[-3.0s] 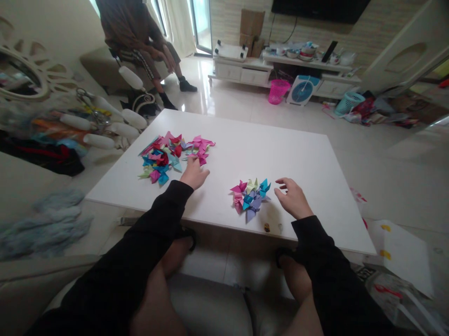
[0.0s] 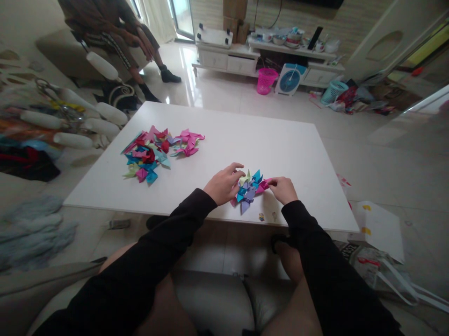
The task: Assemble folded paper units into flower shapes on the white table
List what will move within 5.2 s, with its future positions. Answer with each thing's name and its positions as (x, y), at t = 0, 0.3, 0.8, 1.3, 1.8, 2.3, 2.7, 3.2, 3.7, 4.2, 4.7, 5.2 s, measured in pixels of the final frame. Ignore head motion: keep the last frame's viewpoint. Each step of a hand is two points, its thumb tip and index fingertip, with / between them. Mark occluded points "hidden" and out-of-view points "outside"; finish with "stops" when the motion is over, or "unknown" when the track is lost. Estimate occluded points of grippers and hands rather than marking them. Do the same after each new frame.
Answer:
pale teal folded paper unit: (163, 159) (163, 159) (163, 159) (163, 159) (160, 159) (206, 143) (251, 166) (260, 172) (264, 200) (258, 197) stops
left hand: (236, 184)/(245, 179) (237, 185)/(245, 180) (216, 173)/(217, 164) (179, 179)/(171, 175) (178, 176)/(171, 165) (209, 173)/(212, 155) (237, 193)/(251, 178) (240, 198)/(254, 191) (235, 193)/(245, 190) (235, 192)/(243, 188) (234, 190)/(241, 187) (215, 177)/(218, 169)
right hand: (270, 185)/(265, 186) (268, 186)/(267, 184) (268, 184)/(268, 180) (268, 184)/(269, 181) (268, 183)/(269, 182) (265, 180)/(263, 179) (258, 172)/(256, 177) (260, 177)/(264, 181) (272, 199)/(269, 201) (266, 195)/(264, 195) (268, 195)/(265, 190) (270, 195)/(267, 186)

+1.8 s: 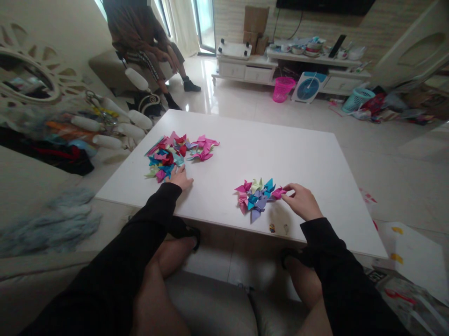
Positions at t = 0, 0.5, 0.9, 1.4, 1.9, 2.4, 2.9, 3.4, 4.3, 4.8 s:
pale teal folded paper unit: (179, 163) (223, 151) (266, 176) (274, 183) (276, 211) (270, 207) stops
left hand: (192, 180)/(187, 168) (222, 179)/(226, 161) (249, 201)/(264, 188) (252, 207)/(267, 200) (247, 201)/(257, 198) (247, 200)/(255, 197) (246, 198)/(253, 195) (227, 183)/(231, 175) unknown
right hand: (281, 193)/(282, 192) (278, 189)/(276, 189) (272, 181)/(269, 186) (274, 187)/(277, 191) (285, 210)/(282, 212) (279, 205)/(276, 205) (281, 206)/(278, 200) (283, 206)/(280, 196) (291, 205)/(289, 197) (292, 205)/(291, 199)

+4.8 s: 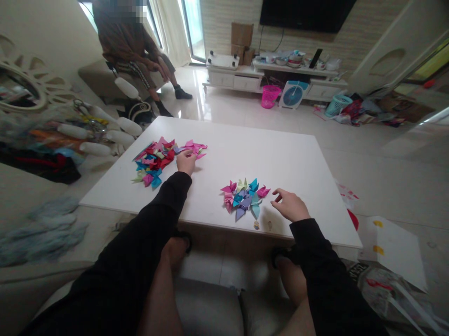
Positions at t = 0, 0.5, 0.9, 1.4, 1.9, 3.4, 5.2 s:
magenta folded paper unit: (192, 152) (245, 197) (258, 214) (253, 215) (245, 215) (262, 202) (257, 200)
left hand: (196, 156)/(194, 151) (244, 189)/(241, 185) (252, 206)/(254, 194) (250, 207)/(253, 194) (250, 204)/(251, 193) (229, 176)/(231, 170) unknown
right hand: (273, 202)/(273, 196) (271, 193)/(268, 194) (258, 195)/(254, 197) (247, 206)/(245, 208) (244, 211)/(243, 208) (270, 204)/(270, 201) (269, 201)/(269, 199)

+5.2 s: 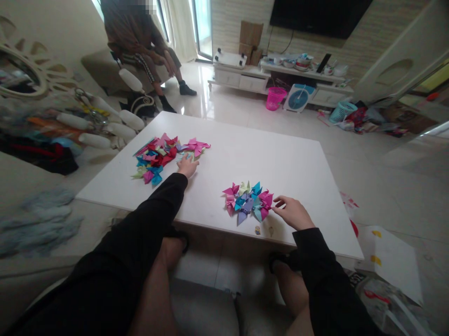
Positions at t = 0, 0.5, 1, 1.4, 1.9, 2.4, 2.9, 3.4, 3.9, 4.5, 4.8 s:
pale teal folded paper unit: hidden (203, 152) (247, 185) (254, 193) (258, 196) (255, 191) (252, 190) (252, 196) (245, 190) (214, 195) (220, 204)
right hand: (272, 207)/(272, 205) (275, 203)/(274, 202) (273, 200)/(271, 201) (267, 186)/(265, 189) (257, 196)/(259, 199) (257, 196)/(257, 196) (253, 199)/(254, 193) (252, 201)/(253, 192) (254, 198)/(257, 186) (258, 197)/(261, 188) (258, 197)/(260, 191)

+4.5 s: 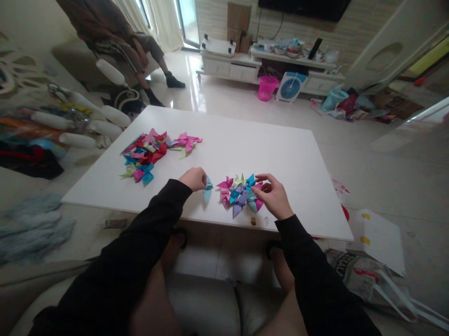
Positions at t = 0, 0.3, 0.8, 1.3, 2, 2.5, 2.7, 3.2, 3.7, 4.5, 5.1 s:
pale teal folded paper unit: (208, 189) (215, 198) (222, 196) (215, 196) stops
red folded paper unit: (161, 149) (161, 149) (161, 149) (161, 149) (161, 149) (161, 149) (161, 149) (161, 149) (160, 149) (249, 188) (273, 209)
left hand: (202, 186)/(205, 187) (207, 195)/(211, 196) (215, 194)/(218, 192) (212, 192)/(211, 182) (179, 180)/(169, 172) (193, 166)/(188, 155) (187, 165)/(181, 155) (174, 161)/(165, 152) (181, 160)/(172, 150) (248, 185)/(251, 186) (233, 172)/(236, 172)
right hand: (251, 188)/(255, 179) (252, 189)/(253, 182) (252, 189)/(253, 185) (253, 188)/(253, 185) (248, 191)/(248, 189) (250, 193)/(249, 193) (251, 192)/(250, 193) (249, 196)/(247, 196) (259, 188)/(257, 189) (253, 185)/(253, 185) (279, 207)/(278, 208)

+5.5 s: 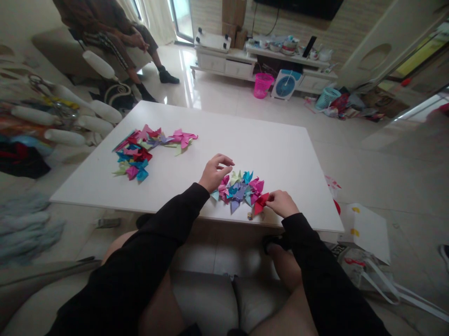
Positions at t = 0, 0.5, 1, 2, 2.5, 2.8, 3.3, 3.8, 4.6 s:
lavender folded paper unit: (162, 140) (162, 140) (162, 140) (162, 140) (162, 140) (193, 148) (251, 162) (258, 181) (244, 216)
left hand: (231, 168)/(233, 167) (231, 169)/(233, 168) (224, 170)/(227, 168) (182, 149)/(183, 150) unknown
right hand: (267, 202)/(266, 204) (262, 205)/(261, 207) (269, 198)/(265, 196) (265, 185)/(265, 184) (265, 185)/(263, 186) (265, 185)/(264, 186) (268, 176)/(265, 178) (262, 180)/(263, 182) (250, 211)/(249, 214)

